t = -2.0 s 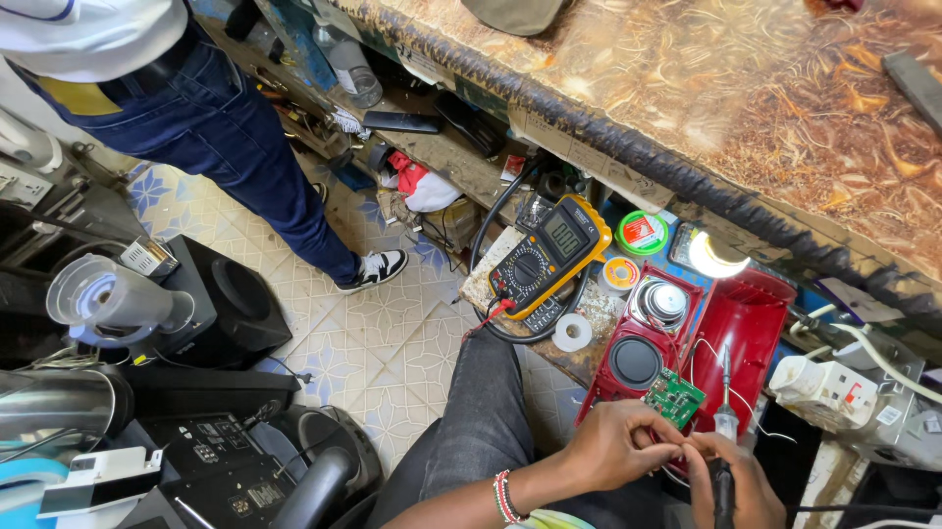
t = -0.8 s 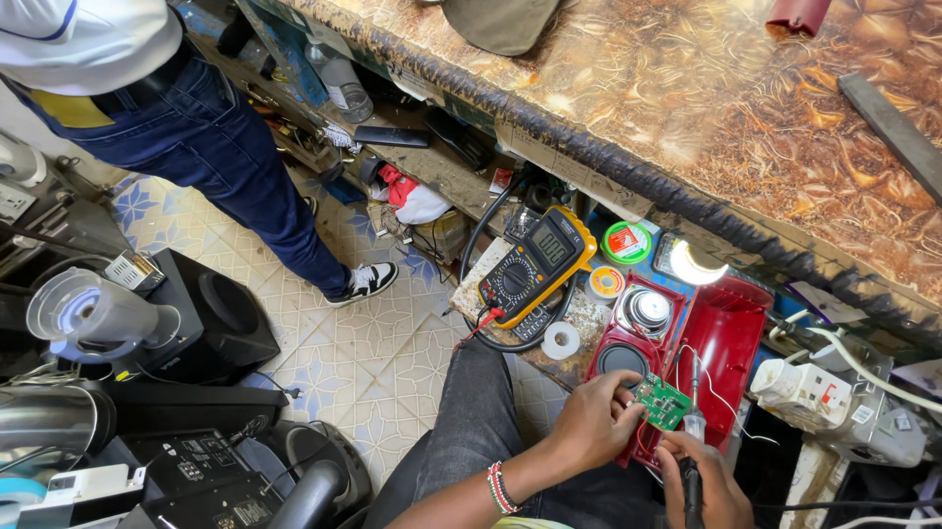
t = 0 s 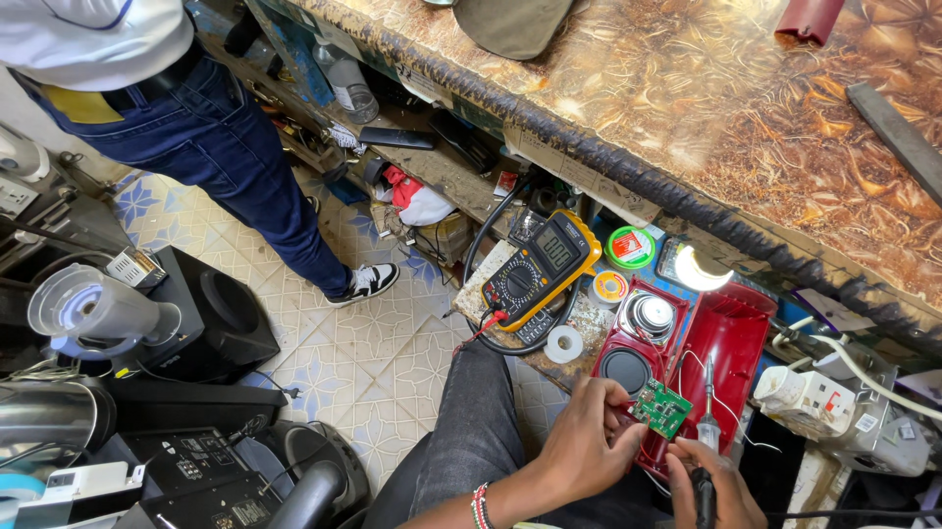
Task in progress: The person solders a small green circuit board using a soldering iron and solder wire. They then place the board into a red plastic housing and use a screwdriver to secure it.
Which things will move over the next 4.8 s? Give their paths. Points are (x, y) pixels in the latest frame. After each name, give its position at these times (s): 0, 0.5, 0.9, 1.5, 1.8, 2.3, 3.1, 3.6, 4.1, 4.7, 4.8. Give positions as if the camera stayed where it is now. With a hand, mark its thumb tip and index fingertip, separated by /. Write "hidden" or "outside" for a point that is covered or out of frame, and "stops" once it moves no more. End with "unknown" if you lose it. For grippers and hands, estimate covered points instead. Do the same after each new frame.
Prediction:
soldering iron with black handle: (708, 435) (705, 450) (700, 453) (705, 453) (731, 474) (738, 470) (742, 487) (729, 467) (708, 453) (708, 460) (705, 452)
left hand: (642, 427)/(623, 406) (662, 481)/(656, 473) (667, 481)/(653, 472) (664, 488)/(648, 476) (659, 478)/(648, 476) (632, 433)/(623, 420) (685, 480)/(665, 470) (682, 466)/(681, 457) (617, 407)/(609, 382) (649, 407)/(642, 390) (655, 415)/(648, 397)
right hand: (669, 457)/(680, 443) (661, 472)/(671, 459) (661, 477)/(669, 464) (671, 477)/(677, 466) (687, 486)/(697, 483) (700, 480)/(701, 475) (704, 496)/(705, 491) (693, 475)/(692, 464) (687, 467)/(675, 457) (685, 475)/(674, 464) (682, 464)/(669, 454)

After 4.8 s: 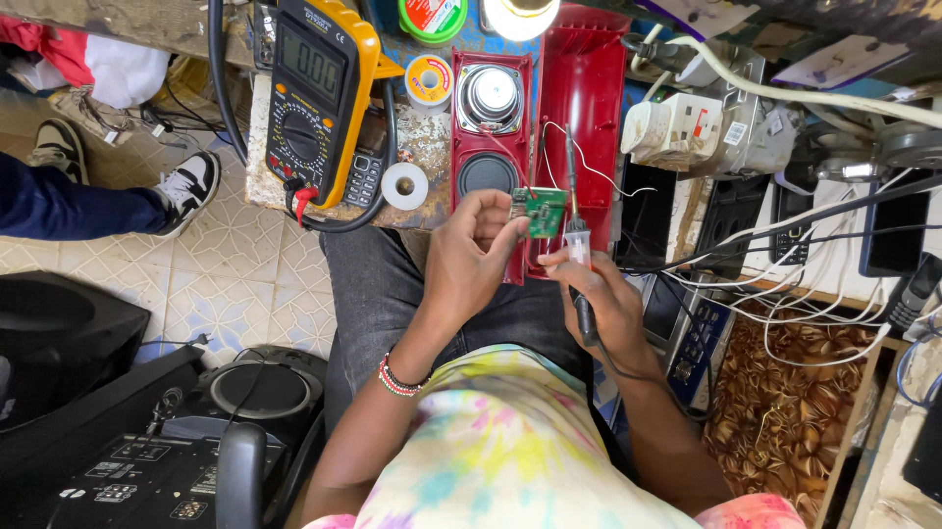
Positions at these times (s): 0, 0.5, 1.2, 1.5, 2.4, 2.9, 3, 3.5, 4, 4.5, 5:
soldering iron with black handle: (577, 245) (588, 226) (580, 227) (579, 228) (577, 230) (582, 233) (595, 236) (585, 209) (588, 206) stops
left hand: (520, 223)/(508, 204) (528, 237)/(526, 200) (541, 260)/(530, 209) (532, 257)/(529, 208) (538, 260)/(534, 211) (535, 252)/(525, 213) (533, 252)/(526, 214) (536, 251)/(525, 204) (534, 248)/(524, 201) (537, 247)/(524, 210) (534, 245)/(512, 207)
right hand: (559, 267)/(543, 267) (562, 243)/(551, 244) (555, 246)/(548, 246) (554, 247)/(545, 247) (551, 250)/(545, 248) (547, 251)/(546, 247) (549, 250)/(555, 250) (544, 254)/(549, 225) (548, 243)/(548, 219) stops

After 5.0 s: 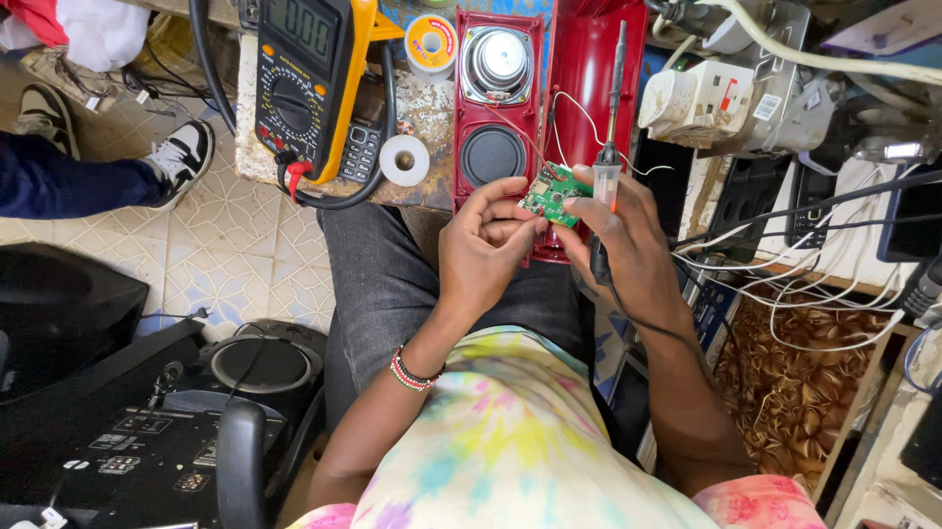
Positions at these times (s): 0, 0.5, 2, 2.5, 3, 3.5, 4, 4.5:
soldering iron with black handle: (605, 179) (605, 177) (598, 166) (582, 145) (585, 146) (585, 148) (580, 150) (589, 150)
right hand: (558, 222)/(562, 196) (555, 222)/(563, 193) (548, 217)/(554, 186) (539, 219)/(547, 171) (541, 220)/(550, 173) (541, 222)/(553, 168) (536, 221)/(548, 167) (540, 219)/(556, 166)

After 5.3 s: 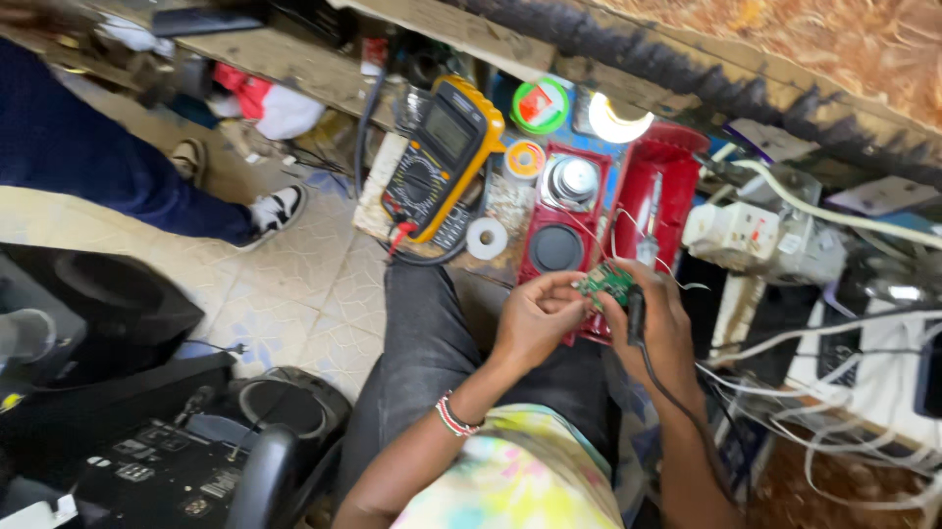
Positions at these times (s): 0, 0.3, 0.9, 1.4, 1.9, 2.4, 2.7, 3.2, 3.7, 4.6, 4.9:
soldering iron with black handle: (646, 253) (649, 255) (649, 254) (646, 251) (649, 253) (704, 365) (693, 375) (684, 368) (677, 369) (697, 375) (684, 361)
left hand: (584, 308)/(583, 279) (585, 307)/(584, 279) (588, 308)/(583, 278) (588, 307)/(583, 280) (584, 307)/(583, 279) (582, 307)/(580, 283) (588, 304)/(587, 285) (588, 305)/(586, 286) (586, 305)/(587, 286) (588, 303)/(589, 284) (575, 289)/(577, 271)
right hand: (600, 293)/(617, 256) (605, 296)/(623, 260) (604, 295)/(622, 260) (600, 294)/(620, 257) (605, 294)/(627, 258) (718, 437)/(707, 372) (710, 386)/(704, 375) (696, 376)/(695, 364) (684, 377)/(687, 369) (710, 393)/(713, 379) (702, 377)/(700, 362)

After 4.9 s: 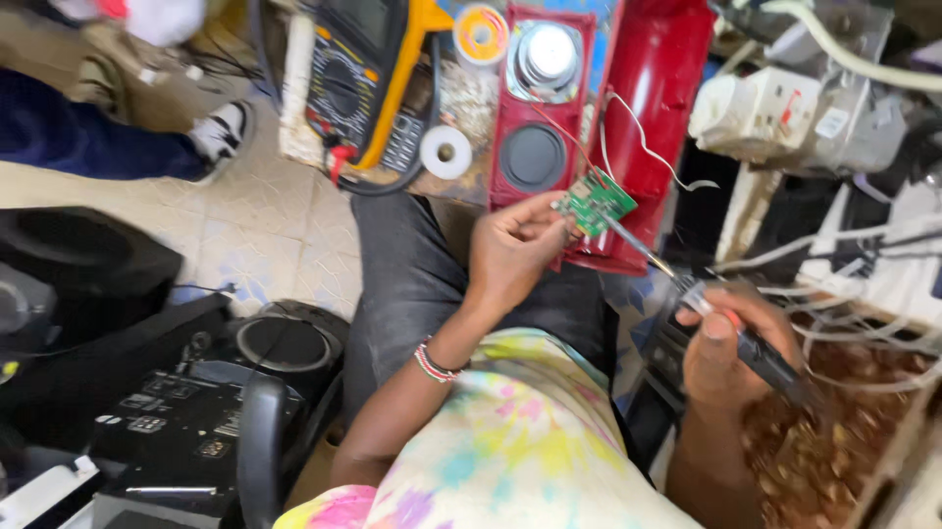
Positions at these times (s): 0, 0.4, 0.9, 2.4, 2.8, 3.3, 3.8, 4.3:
small green circuit board: (596, 203) (600, 215) (601, 219) (601, 220) (602, 221) (602, 219) (610, 231) (603, 215)
soldering iron with black handle: (696, 298) (693, 289) (710, 306) (705, 296) (705, 307) (709, 311) (727, 346) (736, 341)
left hand: (569, 222)/(572, 199) (578, 235)/(574, 209) (580, 237)/(578, 211) (580, 239)/(572, 207) (579, 241)/(571, 208) (580, 237)/(573, 211) (587, 245)/(590, 224) (577, 238)/(577, 209)
right hand: (717, 318)/(715, 296) (711, 299)/(703, 276) (739, 309)/(727, 283) (733, 313)/(717, 278) (733, 332)/(725, 286) (743, 330)/(727, 292) (760, 365)/(744, 335) (773, 370)/(754, 342)

